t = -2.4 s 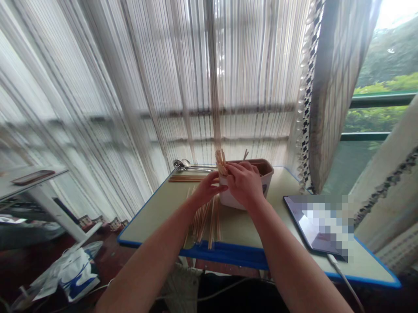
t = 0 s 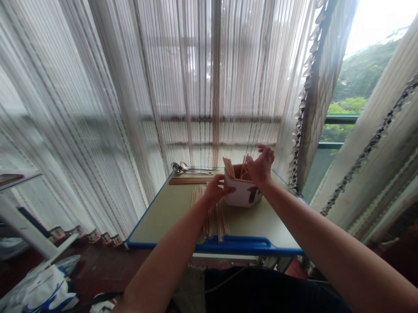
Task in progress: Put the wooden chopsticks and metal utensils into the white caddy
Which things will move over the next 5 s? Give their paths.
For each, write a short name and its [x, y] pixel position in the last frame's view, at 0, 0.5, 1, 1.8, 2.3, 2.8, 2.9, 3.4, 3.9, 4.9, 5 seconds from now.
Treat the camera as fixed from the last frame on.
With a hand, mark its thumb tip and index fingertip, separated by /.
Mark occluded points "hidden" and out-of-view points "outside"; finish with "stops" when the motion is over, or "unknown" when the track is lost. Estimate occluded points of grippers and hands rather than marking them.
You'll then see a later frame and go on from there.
pale wooden chopstick: [244, 168] [235, 170] [234, 163] hidden hidden hidden hidden hidden hidden hidden hidden
pale wooden chopstick: hidden hidden hidden hidden hidden hidden hidden [261, 157] [243, 160] [235, 167] [235, 167]
left hand: [234, 190]/[227, 179] [235, 190]/[227, 179] [234, 189]/[228, 179] [205, 176]/[205, 171] [189, 204]/[187, 204] [189, 195]/[190, 195] [194, 193]/[196, 194] [222, 154]/[223, 150] [236, 151]/[237, 154] [229, 153]/[229, 160] [226, 152]/[227, 159]
right hand: [248, 155]/[255, 147] [232, 162]/[232, 165] [226, 147]/[230, 154] [248, 168]/[246, 165] [236, 208]/[235, 209] [239, 208]/[237, 209] [236, 206]/[234, 207] [291, 136]/[276, 140] [247, 147]/[243, 151] [233, 159]/[230, 160] [235, 158]/[231, 162]

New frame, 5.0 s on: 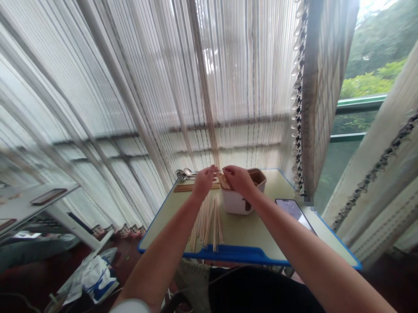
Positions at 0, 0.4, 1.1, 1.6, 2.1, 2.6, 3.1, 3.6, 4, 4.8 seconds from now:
bunch of pale wooden chopsticks: [224, 182] [221, 178] [222, 171] [221, 173] [222, 174] [216, 171] [216, 174] stops
pale wooden chopstick: hidden hidden hidden hidden hidden hidden hidden hidden [196, 211] [193, 196]
left hand: [215, 165]/[219, 170] [201, 169]/[209, 173] [191, 187]/[195, 196] [192, 189]/[195, 197] [193, 189]/[196, 197] [193, 190]/[196, 198] [186, 188]/[191, 196] [175, 189]/[186, 195] [175, 188]/[183, 193] [186, 188]/[189, 191]
right hand: [224, 170]/[222, 173] [217, 181]/[218, 179] [216, 169]/[220, 170] [217, 170]/[216, 166] [217, 170]/[220, 170] [212, 168]/[210, 166] [208, 170]/[210, 165] [190, 204]/[189, 201] [192, 215]/[199, 211] [192, 195]/[195, 199]

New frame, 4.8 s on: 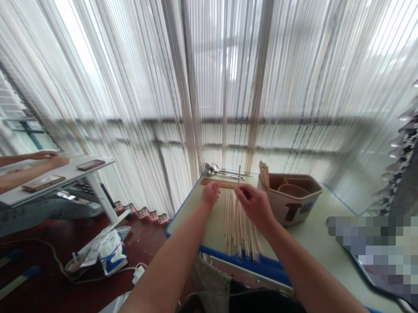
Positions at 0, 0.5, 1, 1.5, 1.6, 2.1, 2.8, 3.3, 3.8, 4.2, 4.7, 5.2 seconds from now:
pale wooden chopstick: [238, 188] [321, 165] [275, 173] [273, 176] [272, 176] [269, 177] hidden hidden hidden hidden hidden hidden
pale wooden chopstick: hidden hidden hidden hidden hidden hidden hidden [227, 214] [227, 220] [229, 201] [331, 190] [282, 168]
left hand: [220, 180]/[221, 184] [223, 182]/[221, 184] [247, 178]/[251, 175] [232, 179]/[235, 175] [233, 181]/[235, 180] [234, 183]/[235, 182] [230, 185]/[225, 190] [228, 188]/[223, 191] [225, 186]/[222, 190] [224, 187]/[221, 190] [233, 198]/[227, 194] [234, 197]/[227, 195]
right hand: [238, 186]/[239, 191] [317, 169]/[310, 170] [277, 175]/[275, 177] [274, 175]/[270, 174] [274, 175]/[271, 173] [269, 178]/[267, 178] [266, 188]/[260, 180] [230, 211]/[229, 212] [230, 212]/[226, 214] [233, 201]/[229, 202] [307, 188]/[312, 182] [281, 174]/[280, 172]

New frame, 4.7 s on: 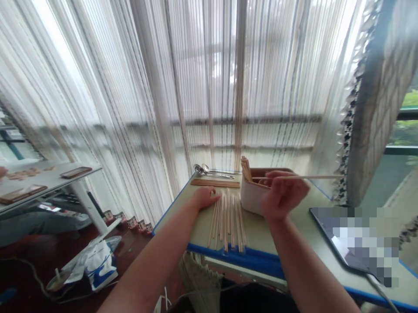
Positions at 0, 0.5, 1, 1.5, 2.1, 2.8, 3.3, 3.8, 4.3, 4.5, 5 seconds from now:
pale wooden chopstick: [294, 177] [260, 164] [254, 172] [252, 172] [279, 168] [296, 183] [269, 156] [265, 167] [251, 170] [250, 170] hidden
left hand: [220, 197]/[215, 194] [221, 196]/[215, 195] [220, 194]/[215, 193] [220, 194]/[215, 195] [220, 194]/[214, 196] [219, 194]/[214, 196] [220, 191]/[213, 196] [219, 188]/[214, 197] [219, 189]/[214, 196] [217, 193]/[214, 196] [215, 195]/[213, 199]
right hand: [276, 178]/[280, 172] [260, 169]/[259, 168] [256, 172]/[255, 173] [253, 174]/[252, 175] [282, 169]/[278, 159] [299, 164]/[297, 155] [255, 170]/[255, 177] [255, 170]/[258, 175] [252, 168]/[254, 172] [254, 171]/[252, 171] [262, 171]/[259, 170]

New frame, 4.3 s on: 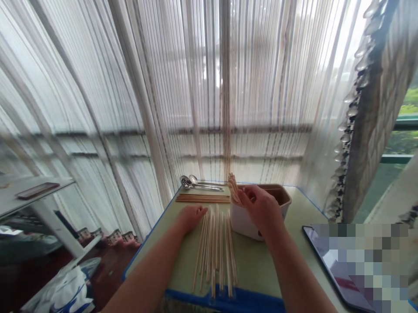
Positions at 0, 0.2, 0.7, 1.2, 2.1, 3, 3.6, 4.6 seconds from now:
pale wooden chopstick: hidden hidden hidden hidden [230, 185] [238, 185] hidden hidden
left hand: [206, 208]/[202, 215] [204, 213]/[202, 215] [203, 215]/[201, 219] [202, 206]/[200, 213] [224, 174]/[222, 171] [228, 161]/[226, 159] [206, 207]/[204, 203] [201, 211]/[199, 194]
right hand: [240, 190]/[243, 193] [243, 193]/[241, 192] [252, 194]/[249, 190] [253, 193]/[250, 192] [259, 192]/[255, 190] [282, 191]/[278, 189] [275, 191]/[273, 190] [274, 194]/[271, 194]

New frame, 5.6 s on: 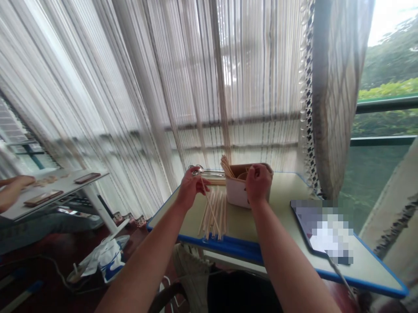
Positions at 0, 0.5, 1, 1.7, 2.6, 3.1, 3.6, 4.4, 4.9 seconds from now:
pale wooden chopstick: [209, 203] [205, 165] [225, 162] hidden hidden hidden hidden hidden hidden
left hand: [201, 175]/[200, 169] [193, 154]/[187, 151] [219, 150]/[217, 143] [238, 160]/[223, 148] [237, 162]/[221, 152] [229, 160]/[224, 154] [229, 159]/[225, 155] [213, 176]/[214, 175] [210, 193]/[206, 197]
right hand: [254, 168]/[252, 169] [255, 168]/[253, 168] [254, 168]/[253, 168] [255, 168]/[253, 168] [240, 172]/[239, 172] [243, 175]/[242, 180] [247, 174]/[246, 181] [244, 174]/[243, 178] [243, 174]/[242, 179]

